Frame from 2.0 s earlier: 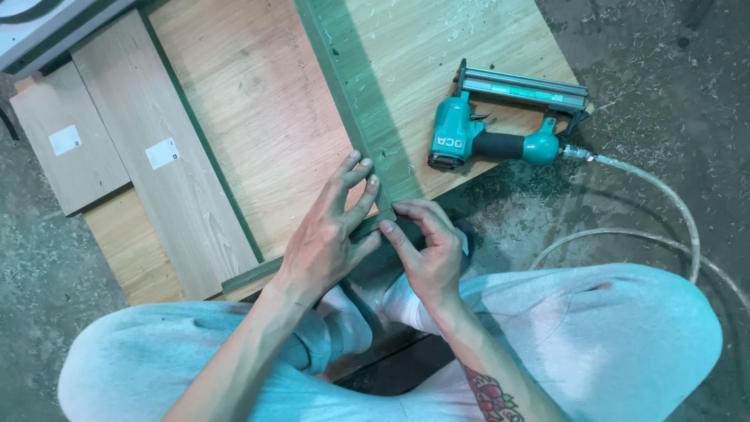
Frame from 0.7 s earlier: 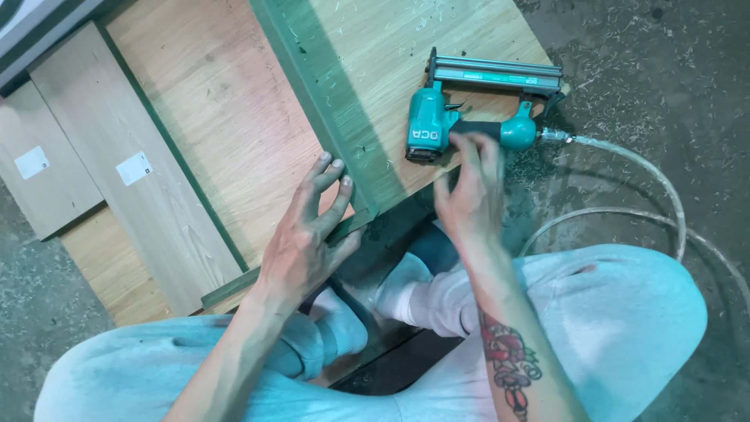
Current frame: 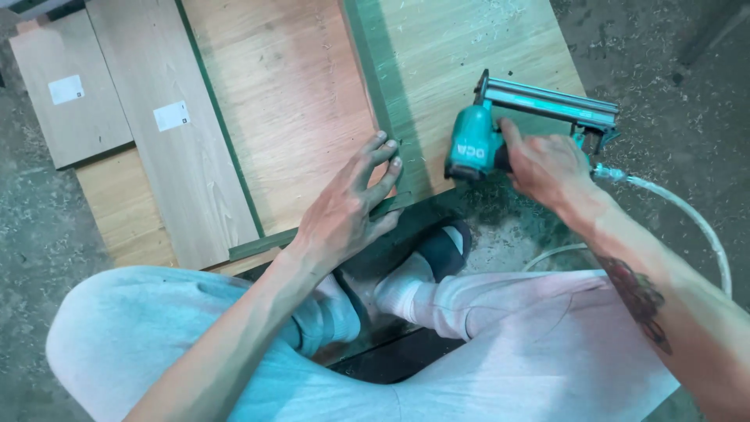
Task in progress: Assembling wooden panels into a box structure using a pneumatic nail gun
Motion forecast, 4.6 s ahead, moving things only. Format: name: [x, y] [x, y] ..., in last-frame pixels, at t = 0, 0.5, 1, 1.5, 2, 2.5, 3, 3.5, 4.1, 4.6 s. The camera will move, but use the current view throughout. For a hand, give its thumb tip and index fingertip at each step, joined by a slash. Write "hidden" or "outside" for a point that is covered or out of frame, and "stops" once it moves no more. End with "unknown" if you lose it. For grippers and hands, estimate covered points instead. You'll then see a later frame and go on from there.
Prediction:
teal pneumatic nail gun: [521, 131] [489, 250] [477, 251] [475, 249] [474, 249] [523, 196] [530, 97] [536, 100] stops
left hand: [398, 206]/[403, 161] [396, 207]/[401, 161] [395, 208]/[401, 161] [395, 209]/[401, 160] [392, 209]/[399, 161] [392, 207]/[397, 161] [386, 220]/[395, 167] [390, 215]/[396, 167] [391, 214]/[396, 172] [405, 205]/[409, 185]
right hand: [515, 175]/[510, 127] [502, 283]/[475, 238] [495, 273]/[457, 237] [492, 264]/[453, 234] [486, 263]/[461, 243] [524, 227]/[502, 178] [489, 136]/[500, 95] [406, 212]/[405, 187] [403, 207]/[403, 194] [404, 211]/[403, 195]

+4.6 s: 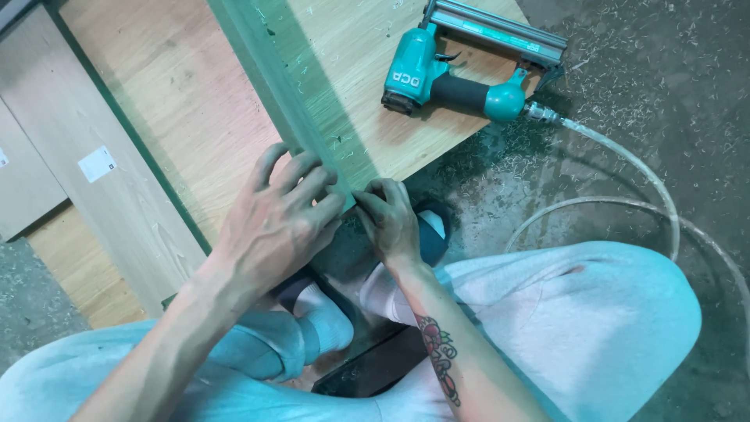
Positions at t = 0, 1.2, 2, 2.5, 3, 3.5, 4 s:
left hand: [336, 217]/[336, 194] [242, 163]/[230, 142] [315, 188]/[270, 142] [338, 223]/[324, 167] [332, 199]/[323, 195] [325, 201]/[326, 192] [327, 210]/[323, 190]
right hand: [360, 212]/[355, 195] [352, 211]/[352, 195] [353, 210]/[355, 197] [361, 211]/[357, 194] [354, 205]/[355, 195] [398, 175]/[387, 161] [450, 112]/[457, 75]

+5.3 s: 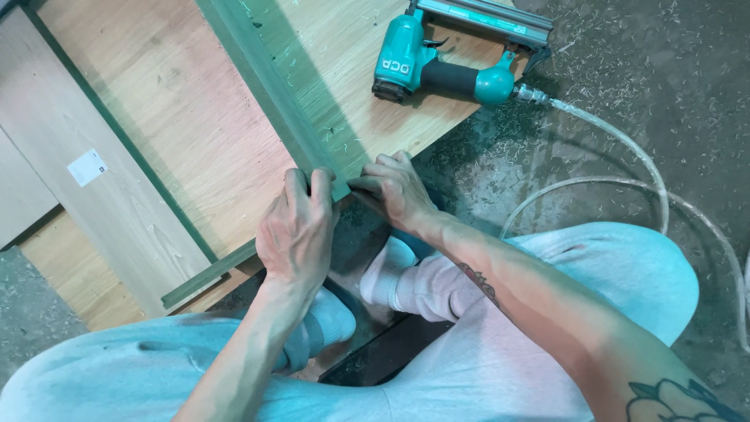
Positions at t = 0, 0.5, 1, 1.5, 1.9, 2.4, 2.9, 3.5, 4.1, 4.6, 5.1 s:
teal pneumatic nail gun: [455, 55] [455, 55] [455, 55] [455, 55] [455, 55] [455, 55] [457, 64] [423, 214] stops
left hand: [326, 198]/[319, 184] [324, 200]/[318, 183] [324, 201]/[317, 184] [321, 199]/[317, 184] [322, 202]/[316, 183] [323, 200]/[317, 185] [311, 193]/[312, 182] [328, 184]/[318, 192] [327, 196]/[321, 183] stops
right hand: [346, 191]/[359, 192] [343, 193]/[353, 181] [341, 194]/[349, 182] [344, 196]/[352, 189] [344, 198]/[353, 190] [364, 179]/[372, 156] [445, 99]/[446, 48] [432, 236]/[421, 225] [427, 233]/[407, 215] [421, 231]/[408, 217] [420, 230]/[412, 219]

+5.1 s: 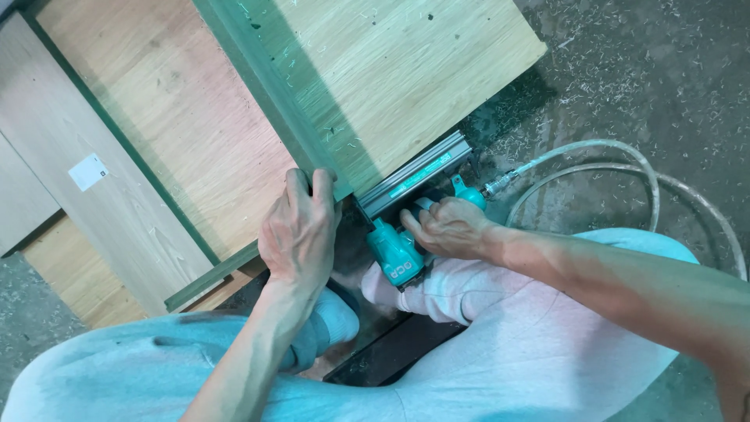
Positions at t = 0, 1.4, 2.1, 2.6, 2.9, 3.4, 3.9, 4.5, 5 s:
teal pneumatic nail gun: [420, 209] [462, 177] [451, 48] [451, 48] [451, 48] [451, 48] [450, 45] [430, 190] [414, 213]
long wooden panel: [267, 94] [266, 91] [259, 94] [257, 91] [259, 90] [265, 89] [265, 90] [273, 107] [277, 107]
short wooden panel: [255, 252] [257, 252] [247, 256] [249, 258] [251, 258] [260, 261] [256, 265] [248, 254] [247, 239]
left hand: [324, 196]/[322, 182] [325, 196]/[322, 184] [325, 209]/[316, 169] [332, 207]/[319, 165] [332, 207]/[320, 165] [336, 207]/[322, 161] [338, 212]/[318, 154] [336, 191]/[297, 130] [314, 179]/[282, 124]
right hand: [421, 227]/[413, 216] [480, 215]/[444, 173] [362, 179]/[364, 159] [351, 199]/[350, 190] [350, 199]/[350, 192] [364, 185]/[361, 172] [434, 86]/[436, 20] [432, 215]/[417, 174] [416, 233]/[406, 216]

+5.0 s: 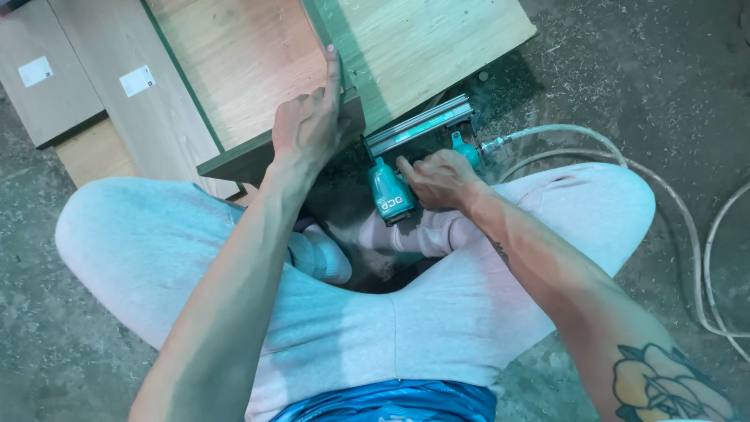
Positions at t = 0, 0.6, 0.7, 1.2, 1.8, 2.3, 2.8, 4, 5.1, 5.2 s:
left hand: [338, 112]/[328, 46] [328, 107]/[328, 45] [329, 109]/[328, 46] [328, 107]/[330, 47] [325, 109]/[328, 47] stops
right hand: [415, 178]/[408, 163] [414, 176]/[412, 156] [415, 175]/[413, 157] [414, 173]/[412, 158] [416, 166]/[417, 162] [416, 168]/[406, 146] [415, 167]/[407, 146] [412, 170]/[401, 144] [412, 163]/[406, 143] [410, 163]/[403, 141]

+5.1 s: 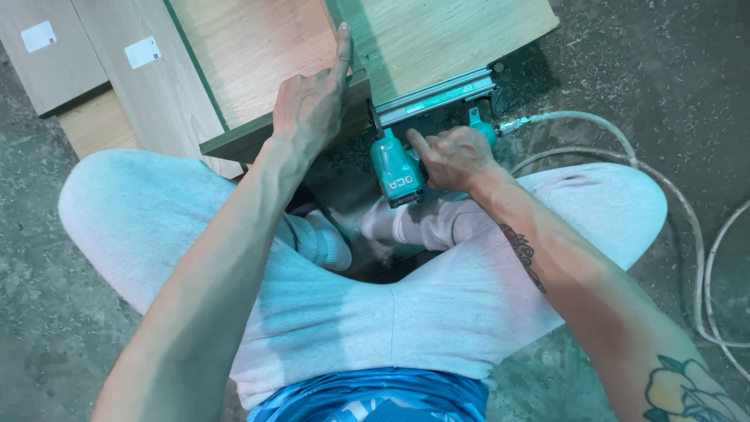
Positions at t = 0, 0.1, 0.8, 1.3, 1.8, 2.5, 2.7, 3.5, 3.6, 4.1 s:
teal pneumatic nail gun: [428, 134] [426, 132] [429, 131] [429, 130] [468, 98] outside stops
long wooden panel: [336, 21] [337, 19] [340, 22] [338, 23] [335, 11] outside outside [333, 2] [332, 6] [348, 8]
short wooden panel: [277, 129] [277, 127] [278, 128] [277, 128] [279, 128] [287, 105] [288, 102] [287, 112] [287, 115] [316, 139]
left hand: [331, 90]/[343, 25] [331, 91]/[343, 27] [331, 90]/[343, 26] [331, 88]/[343, 26] [342, 99]/[343, 26] [340, 104]/[339, 30] [352, 96]/[355, 52] [351, 80]/[362, 58] [352, 83]/[362, 60] [252, 123]/[225, 66]
right hand: [422, 152]/[418, 131] [421, 152]/[414, 129] [426, 146]/[419, 129] [428, 143]/[427, 137] [457, 126]/[454, 93] [418, 46]/[418, 32] [384, 98]/[381, 77] [380, 108]/[370, 95] [381, 108]/[371, 96] [404, 119]/[392, 102]

